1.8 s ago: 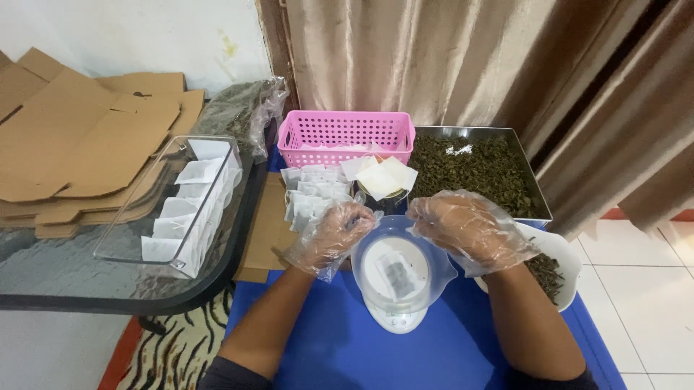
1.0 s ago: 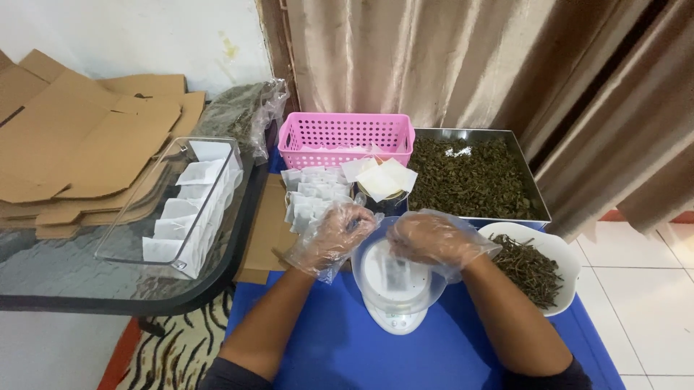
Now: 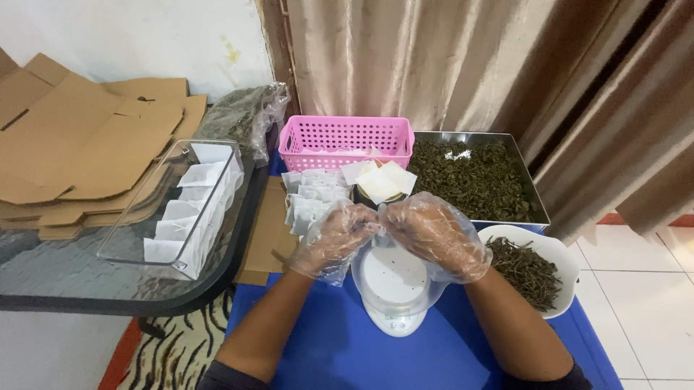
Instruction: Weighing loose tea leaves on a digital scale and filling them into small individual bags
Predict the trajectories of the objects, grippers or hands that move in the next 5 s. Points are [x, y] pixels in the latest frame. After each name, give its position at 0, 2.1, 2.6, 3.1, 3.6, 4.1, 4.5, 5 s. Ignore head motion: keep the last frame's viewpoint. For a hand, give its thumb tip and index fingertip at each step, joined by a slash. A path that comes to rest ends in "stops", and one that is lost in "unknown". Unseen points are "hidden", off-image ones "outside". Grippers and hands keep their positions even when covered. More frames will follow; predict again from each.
left hand: [376, 226]/[379, 223] [278, 201]/[277, 195] [276, 203]/[269, 198] [282, 207]/[272, 200] [274, 197]/[266, 191] [283, 195]/[272, 176] [310, 193]/[304, 169] [369, 226]/[387, 224]
right hand: [387, 225]/[393, 233] [418, 221]/[403, 215] [427, 214]/[410, 212] [425, 219]/[405, 218] [438, 228]/[405, 213] [435, 223]/[413, 213] [412, 214]/[413, 217] [391, 231]/[381, 204]

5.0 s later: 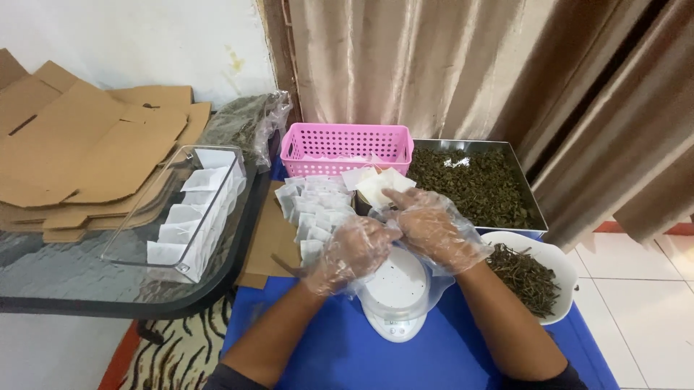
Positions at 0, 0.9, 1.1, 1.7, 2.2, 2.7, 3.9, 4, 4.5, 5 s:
white paper tea pouch: hidden hidden hidden [375, 189] [369, 216] [379, 228] stops
left hand: [367, 230]/[385, 228] [287, 183]/[276, 175] [284, 185]/[285, 189] [299, 185]/[285, 165] [368, 221]/[361, 190] [372, 228]/[367, 227] [374, 219]/[376, 224] [376, 222]/[376, 225] [376, 224]/[374, 230] [374, 229]/[370, 233]
right hand: [390, 235]/[379, 208] [389, 233]/[381, 210] [388, 234]/[381, 210] [389, 231]/[380, 207] [392, 219]/[382, 214] [388, 220]/[372, 207] [373, 223]/[370, 227] [376, 223]/[373, 227] [380, 225]/[375, 227] [380, 231]/[379, 223]

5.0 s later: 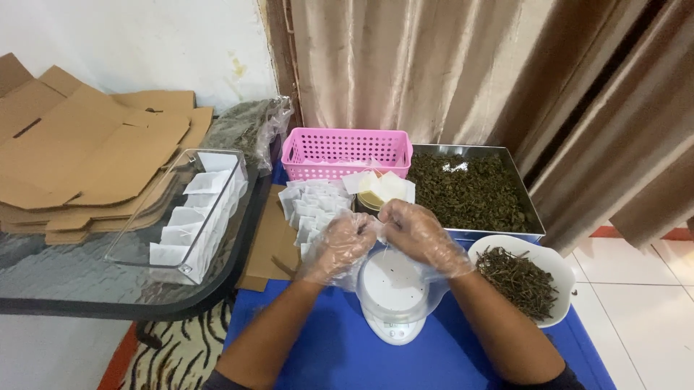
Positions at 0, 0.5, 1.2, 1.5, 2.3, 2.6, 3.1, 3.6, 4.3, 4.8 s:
white paper tea pouch: [380, 233] [370, 221] [375, 224] [371, 231] [377, 238] [376, 240] [373, 240] [370, 235] [367, 229] [364, 227]
left hand: [376, 232]/[372, 236] [364, 225]/[367, 229] [375, 230]/[376, 212] [368, 221]/[372, 221] [367, 233]/[370, 234] [375, 235]/[381, 234] [371, 233]/[374, 231] [360, 228]/[364, 230] [357, 230]/[360, 223] [352, 229]/[358, 225]
right hand: [382, 234]/[381, 226] [381, 233]/[381, 232] [383, 229]/[379, 229] [381, 230]/[378, 232] [379, 239]/[389, 246] [383, 247]/[393, 248] [380, 245]/[385, 242] [388, 236]/[377, 230] [437, 204]/[428, 195] [458, 192]/[453, 189]

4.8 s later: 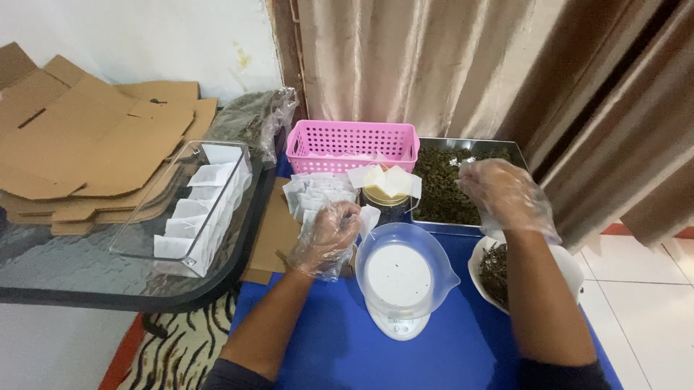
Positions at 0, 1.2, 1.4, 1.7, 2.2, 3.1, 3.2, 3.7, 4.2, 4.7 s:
right hand: [464, 186]/[459, 183] [397, 174]/[410, 151] [402, 177]/[411, 160] [433, 178]/[431, 170] [461, 168]/[469, 160] [458, 207]/[454, 185] [463, 207]/[460, 184] [439, 184]/[447, 180] [439, 198]/[434, 194] [398, 227]/[389, 223]

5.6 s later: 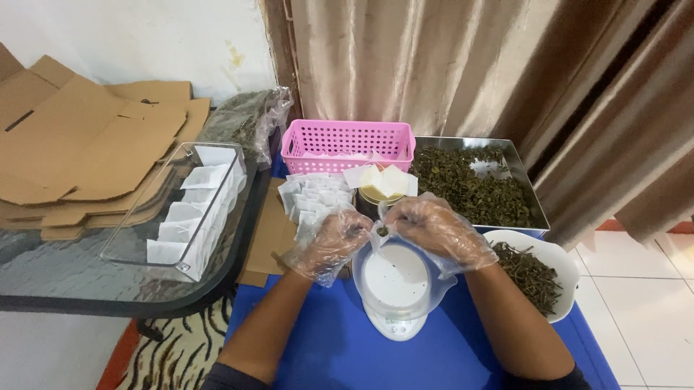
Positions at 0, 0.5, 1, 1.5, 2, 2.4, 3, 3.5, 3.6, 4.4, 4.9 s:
right hand: [393, 224]/[384, 221] [388, 235]/[378, 230] [386, 236]/[386, 234] [389, 236]/[390, 235] [390, 238]/[391, 241] [392, 246]/[396, 255] [455, 181]/[461, 185] [438, 175]/[444, 172] [447, 175]/[449, 170] [404, 220]/[403, 218] [397, 227]/[392, 226]

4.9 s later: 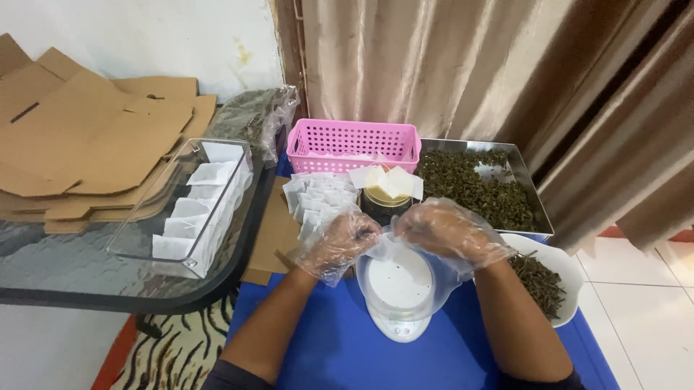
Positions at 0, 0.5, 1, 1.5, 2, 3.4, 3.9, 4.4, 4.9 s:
right hand: [405, 228]/[399, 226] [480, 186]/[482, 178] [485, 194]/[493, 188] [435, 199]/[433, 194] [396, 228]/[392, 226] [417, 213]/[404, 214] [395, 222]/[380, 220] [404, 229]/[401, 235] [473, 187]/[473, 192]

